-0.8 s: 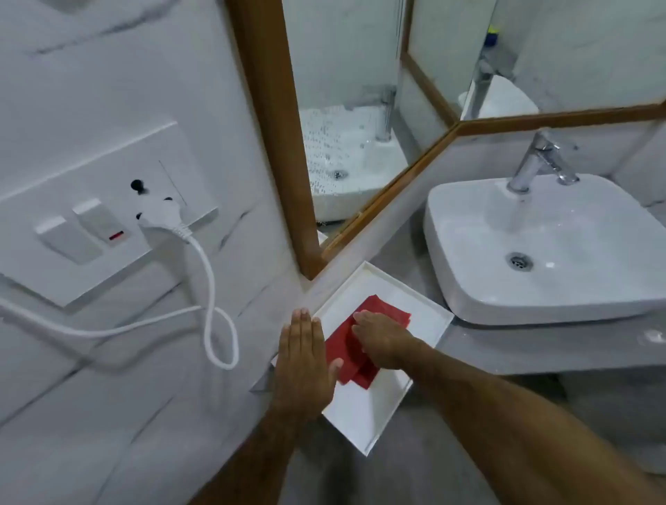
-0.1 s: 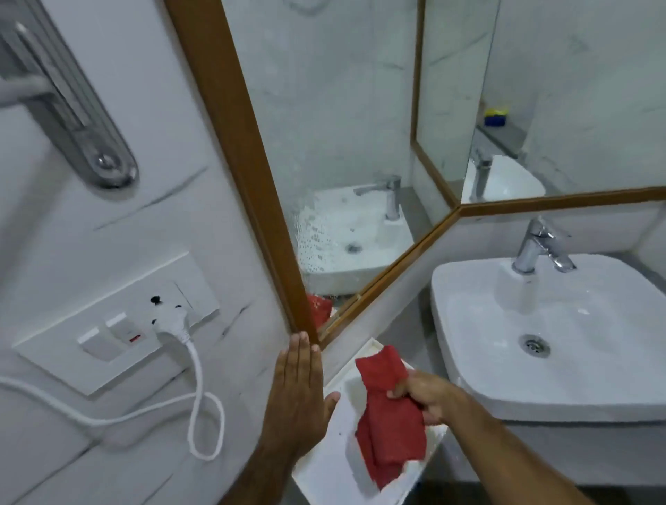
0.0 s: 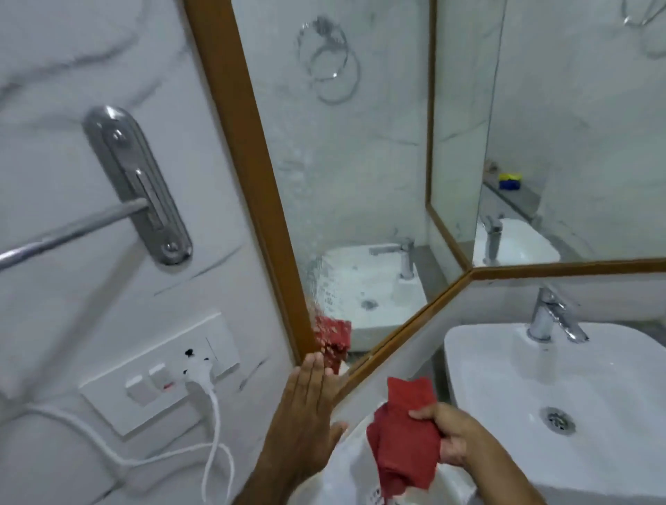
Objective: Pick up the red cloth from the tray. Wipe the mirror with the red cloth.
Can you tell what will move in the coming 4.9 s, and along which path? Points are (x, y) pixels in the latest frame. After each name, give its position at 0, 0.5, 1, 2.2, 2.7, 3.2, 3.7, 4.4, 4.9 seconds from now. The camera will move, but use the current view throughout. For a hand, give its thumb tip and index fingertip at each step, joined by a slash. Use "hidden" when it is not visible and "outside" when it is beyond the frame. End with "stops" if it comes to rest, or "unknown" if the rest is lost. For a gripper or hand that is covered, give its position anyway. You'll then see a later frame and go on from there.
red cloth: (404, 437) outside outside (319, 104) (322, 157) (338, 210) (346, 273) (356, 324) (363, 367)
left hand: (343, 429)/(324, 375) outside outside (241, 116)/(204, 7) (271, 236)/(246, 164) (281, 260)/(258, 211) (289, 303)/(273, 255) (303, 328)/(286, 289) (304, 329)/(286, 288)
right hand: (405, 430)/(392, 425) outside outside (283, 156)/(269, 104) (290, 198)/(279, 151) (312, 242)/(296, 218) (331, 301)/(311, 297) (362, 331)/(352, 342) (363, 397)/(340, 391)

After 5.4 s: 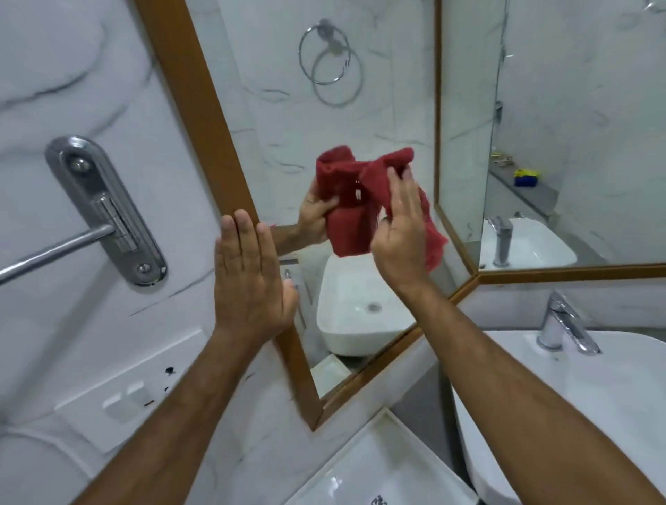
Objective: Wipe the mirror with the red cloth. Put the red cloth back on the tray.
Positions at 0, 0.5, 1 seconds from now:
red cloth: (404, 204) (367, 356) outside
left hand: (284, 274)/(254, 218) (297, 297)/(273, 256) (324, 467)/(307, 411)
right hand: (385, 220)/(389, 172) (349, 381)/(367, 339) (371, 488)/(356, 476)

